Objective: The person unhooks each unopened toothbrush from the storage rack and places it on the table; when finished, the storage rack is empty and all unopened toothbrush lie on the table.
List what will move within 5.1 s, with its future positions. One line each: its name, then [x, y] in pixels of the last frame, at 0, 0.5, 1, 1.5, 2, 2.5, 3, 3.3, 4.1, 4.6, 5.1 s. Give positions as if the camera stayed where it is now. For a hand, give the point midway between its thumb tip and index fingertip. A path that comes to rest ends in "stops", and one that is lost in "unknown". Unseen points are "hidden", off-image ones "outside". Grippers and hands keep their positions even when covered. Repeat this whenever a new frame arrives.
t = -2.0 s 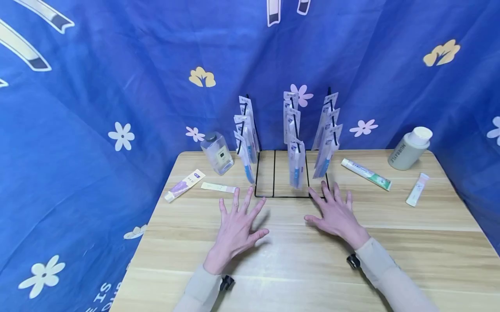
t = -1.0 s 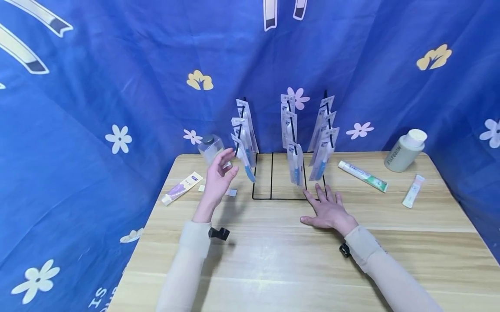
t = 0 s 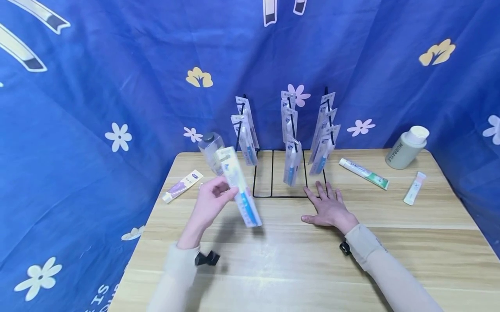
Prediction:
packaged blue toothbrush: [240, 188] [190, 235] [191, 239] [209, 250] stops
packaged blue toothbrush: [245, 140] [245, 140] [245, 140] [245, 140] [248, 143] [254, 163] [224, 199] [218, 212] [208, 237] [212, 245] [212, 245]
left hand: [223, 189] [170, 228] [167, 231] [195, 179] [232, 145] [236, 164] [200, 206] [193, 218] [183, 237] [192, 208] [220, 138]

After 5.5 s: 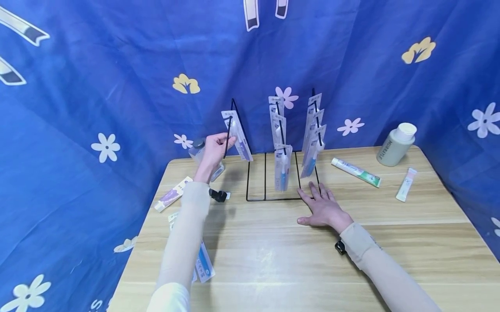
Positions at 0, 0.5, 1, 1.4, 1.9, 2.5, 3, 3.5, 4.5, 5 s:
packaged purple toothbrush: [237, 136] [238, 152] [227, 187] [214, 210] [207, 242] [208, 243] [213, 265] stops
packaged blue toothbrush: [283, 168] [283, 168] [283, 168] [283, 168] [283, 168] [283, 168] [283, 168] [283, 168] [281, 168] [288, 179]
left hand: [223, 139] [224, 155] [214, 188] [201, 211] [188, 235] [187, 238] [231, 202] [258, 207] [258, 208] unknown

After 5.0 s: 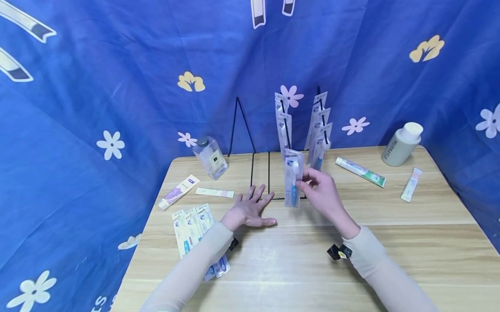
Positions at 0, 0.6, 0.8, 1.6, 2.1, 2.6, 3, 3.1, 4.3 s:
packaged blue toothbrush: [293, 178] [345, 216] [346, 226] [345, 233] [349, 210] stops
packaged purple toothbrush: [284, 133] [284, 133] [284, 133] [284, 133] [284, 133] [284, 144] [287, 162] [289, 165] [364, 237]
right hand: [284, 181] [339, 213] [339, 221] [340, 226] [283, 173] [268, 150] [272, 166] [273, 169] [357, 228]

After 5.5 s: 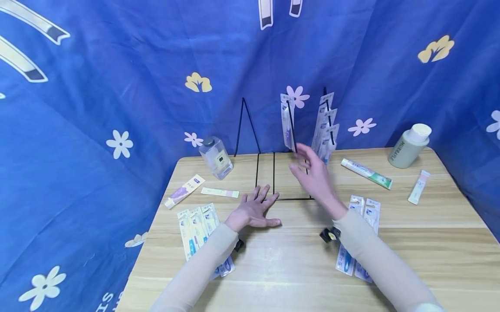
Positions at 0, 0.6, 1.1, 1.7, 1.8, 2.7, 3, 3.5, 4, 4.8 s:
packaged purple toothbrush: [288, 122] [284, 129] [288, 151] [332, 201] [355, 211] [386, 247] [386, 251] stops
packaged blue toothbrush: [328, 146] [328, 146] [328, 146] [328, 146] [328, 146] [328, 146] [328, 146] [326, 152] [330, 165] [406, 233]
right hand: [281, 154] [272, 126] [276, 151] [326, 190] [348, 198] [383, 225] [357, 188] [315, 149] [316, 163] [399, 219]

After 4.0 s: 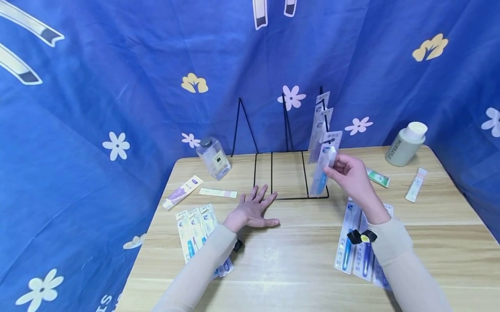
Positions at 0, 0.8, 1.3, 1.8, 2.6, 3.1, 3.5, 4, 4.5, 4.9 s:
packaged blue toothbrush: [326, 164] [402, 230] [400, 248] [400, 250] [395, 255] stops
packaged purple toothbrush: [322, 128] [322, 128] [322, 128] [322, 128] [322, 128] [318, 136] [321, 144] [344, 167] [414, 222] [420, 249]
right hand: [312, 163] [396, 217] [396, 233] [396, 238] [349, 165] [309, 136] [310, 144] [337, 167] [411, 206] [418, 229]

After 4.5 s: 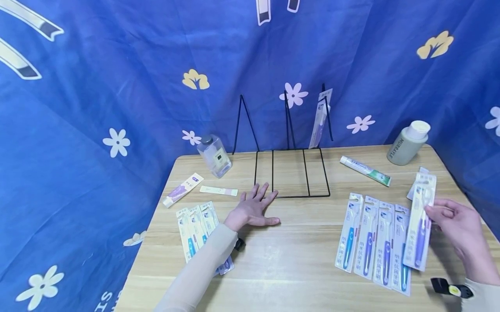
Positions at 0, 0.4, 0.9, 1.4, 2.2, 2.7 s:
packaged purple toothbrush: [420, 222] [423, 249] [421, 252] [423, 232] stops
right hand: [412, 205] [419, 228] [415, 237] [393, 188] [310, 121] unknown

